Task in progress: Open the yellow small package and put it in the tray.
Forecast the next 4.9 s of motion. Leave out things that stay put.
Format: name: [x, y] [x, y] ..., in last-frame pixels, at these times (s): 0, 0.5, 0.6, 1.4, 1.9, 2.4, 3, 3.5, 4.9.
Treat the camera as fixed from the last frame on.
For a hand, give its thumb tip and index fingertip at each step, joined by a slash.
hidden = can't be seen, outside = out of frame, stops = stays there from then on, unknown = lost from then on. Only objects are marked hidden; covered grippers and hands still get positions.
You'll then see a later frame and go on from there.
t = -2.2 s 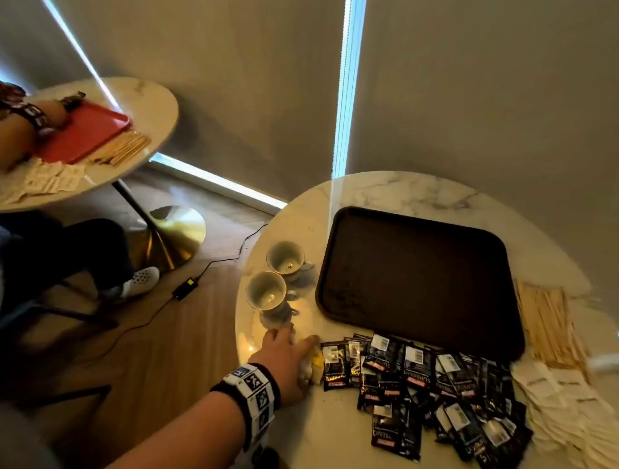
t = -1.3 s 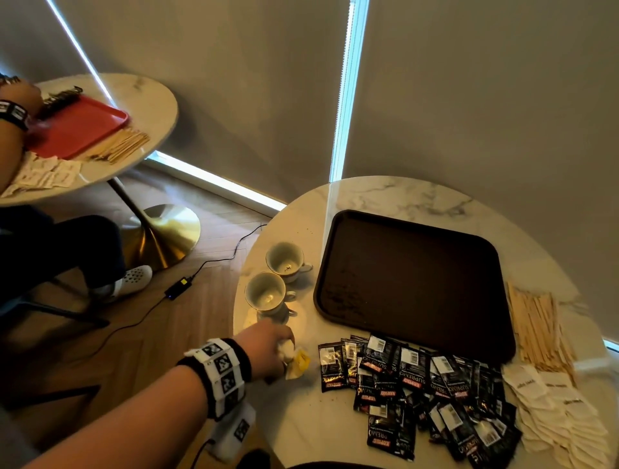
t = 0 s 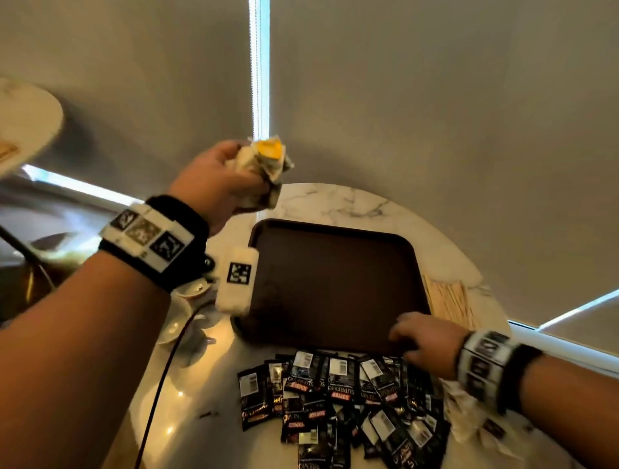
bunch of tea bags: [261, 172] [260, 230] [259, 239] [293, 320] [288, 282] [277, 287] [273, 286] [262, 277] [226, 264]
tea bag with yellow tag: hidden hidden hidden hidden hidden [286, 274] [281, 269] [291, 258] [274, 270]
left hand: [268, 191]/[262, 159] [268, 246]/[267, 213] [269, 257]/[267, 220] [294, 334]/[303, 312] [299, 294]/[296, 269] [282, 287]/[287, 264] [273, 278]/[277, 265] [259, 266]/[264, 258] [215, 260]/[221, 241]
right hand: [402, 352]/[383, 334] [376, 353]/[353, 346] [372, 360]/[357, 354] [345, 355]/[348, 323] [291, 292]/[291, 274] [283, 287]/[284, 270] [291, 267]/[290, 265] [302, 252]/[299, 250] [280, 288]/[277, 273]

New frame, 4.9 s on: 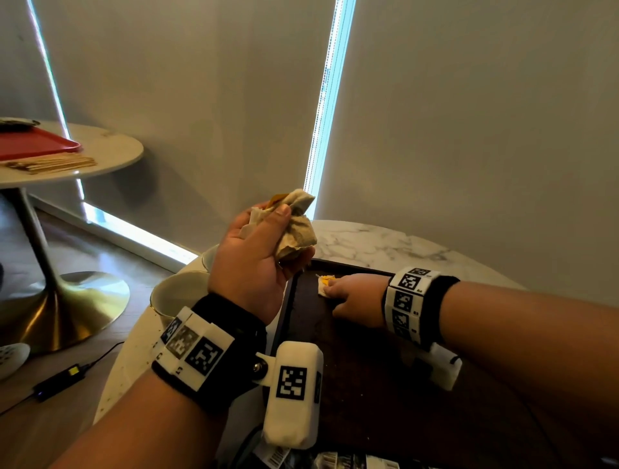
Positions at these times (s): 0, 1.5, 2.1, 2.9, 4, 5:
bunch of tea bags: [287, 224] [315, 260] [308, 254] [304, 251] [301, 247] [300, 247]
tea bag with yellow tag: hidden [332, 241] [346, 253] [374, 217] [335, 282] [328, 279]
left hand: [280, 206]/[285, 199] [324, 245]/[322, 229] [305, 236]/[312, 226] [304, 241]/[301, 220] [301, 237]/[296, 217] [300, 238]/[295, 219]
right hand: [332, 308]/[326, 295] [334, 242]/[327, 237] [341, 246]/[340, 237] [372, 209]/[373, 201] [339, 278]/[330, 274] [325, 289]/[332, 284]

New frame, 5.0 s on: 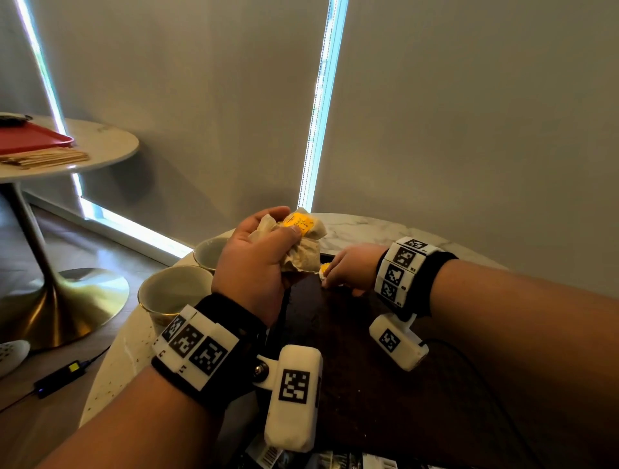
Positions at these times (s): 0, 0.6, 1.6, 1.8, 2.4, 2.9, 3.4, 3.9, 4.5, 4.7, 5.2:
bunch of tea bags: [295, 239] [304, 249] [294, 237] [292, 235] [293, 238] [293, 237] [300, 244] [311, 254] [302, 250] [296, 244] [293, 241]
tea bag with yellow tag: [325, 273] [335, 292] [335, 292] [335, 292] [335, 292] [335, 292] [335, 292] [335, 292] [335, 292] [335, 292] hidden
tea bag with yellow tag: hidden [315, 230] [343, 218] [348, 250] [331, 274] stops
tea bag with yellow tag: hidden hidden hidden hidden hidden hidden hidden [323, 238] [330, 233] [345, 226] [335, 297]
left hand: [295, 230]/[289, 210] [312, 234]/[300, 209] [289, 226]/[290, 210] [288, 221]/[286, 205] [287, 223]/[288, 208] [288, 225]/[289, 209] [296, 232]/[296, 215] [313, 240]/[311, 220] [304, 236]/[302, 219] [298, 233]/[296, 215] [294, 229]/[290, 212]
right hand: [323, 282]/[331, 277] [314, 223]/[315, 221] [349, 213]/[350, 204] [353, 245]/[347, 236] [335, 273]/[329, 267] [337, 264]/[327, 259] [331, 282]/[325, 278] [323, 239]/[316, 226] [336, 226]/[337, 216] [352, 222]/[346, 208] [340, 287]/[335, 283]

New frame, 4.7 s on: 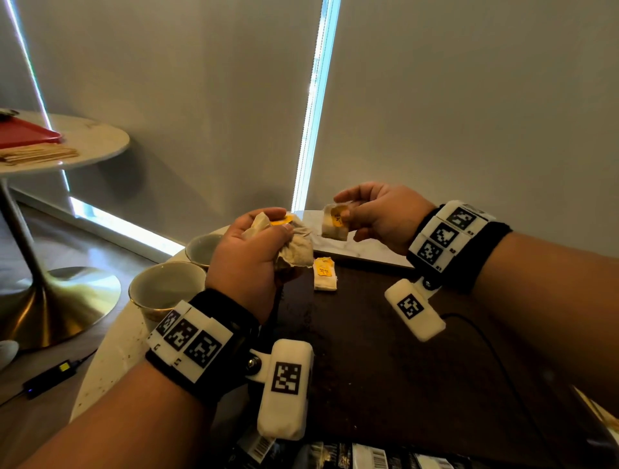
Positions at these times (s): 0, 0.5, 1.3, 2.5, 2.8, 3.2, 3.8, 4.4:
bunch of tea bags: [287, 240] [284, 237] [283, 238] [293, 246] [295, 250] [287, 246] stops
tea bag with yellow tag: [336, 222] [326, 293] [325, 284] [319, 276] stops
tea bag with yellow tag: hidden hidden hidden [305, 222] [310, 231] [334, 244] [326, 298] [323, 289]
left hand: [289, 228]/[287, 211] [285, 225]/[281, 208] [285, 226]/[279, 209] [291, 223]/[296, 217] [298, 226]/[301, 227] [291, 224]/[291, 217] [289, 223]/[287, 216] [288, 224]/[286, 215]
right hand: [342, 218]/[337, 205] [331, 283]/[326, 279] [335, 267]/[333, 265] [307, 233]/[310, 224] [309, 229]/[309, 225] [337, 236]/[339, 229] [332, 286]/[329, 285] [328, 274]/[324, 267]

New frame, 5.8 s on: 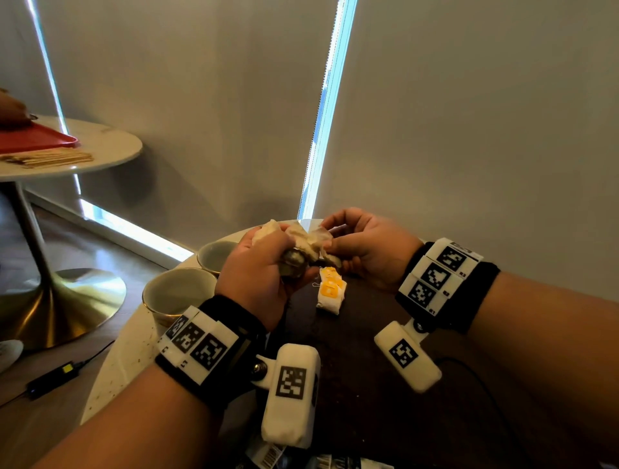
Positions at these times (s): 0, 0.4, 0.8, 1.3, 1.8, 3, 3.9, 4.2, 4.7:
bunch of tea bags: [289, 248] [281, 236] [275, 231] [275, 232] [275, 232] [281, 239] [272, 236] stops
plain beige tea bag: [322, 247] [340, 258] [319, 259] [308, 272] [310, 267] [310, 270] hidden hidden hidden
plain beige tea bag: hidden hidden hidden hidden hidden [294, 226] [310, 268] [307, 274] [309, 263]
left hand: [288, 237]/[290, 224] [279, 225]/[281, 213] [269, 220]/[272, 207] [271, 220]/[272, 207] [273, 222]/[272, 209] [281, 217]/[283, 213] [271, 211]/[270, 209] stops
right hand: [324, 249]/[322, 231] [342, 251]/[331, 246] [320, 249]/[313, 246] [309, 258]/[312, 260] [321, 254]/[313, 255] [305, 232]/[299, 230] [314, 256]/[313, 256] [312, 258]/[317, 258] [321, 257]/[324, 261]

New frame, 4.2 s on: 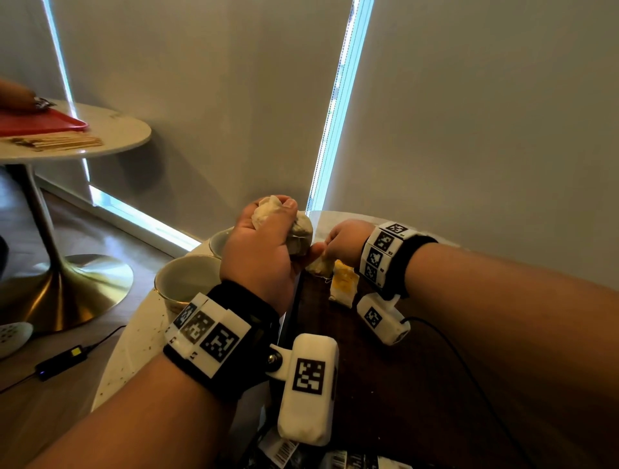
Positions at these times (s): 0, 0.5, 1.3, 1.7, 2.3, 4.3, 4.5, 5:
bunch of tea bags: [289, 225] [289, 225] [295, 229] [302, 234] [307, 238] [297, 238] stops
plain beige tea bag: [321, 266] [323, 254] [328, 262] [331, 259] [331, 259] hidden hidden hidden
left hand: [290, 198]/[290, 198] [290, 199]/[290, 198] [297, 199]/[295, 201] [300, 219]/[301, 211] [299, 219]/[298, 214] [293, 206]/[299, 214] stops
right hand: [325, 250]/[329, 250] [334, 249]/[337, 253] [330, 246]/[342, 247] [314, 211]/[318, 213] [324, 214]/[318, 203] [327, 249]/[324, 244] [324, 249]/[330, 243] [318, 262]/[328, 268]

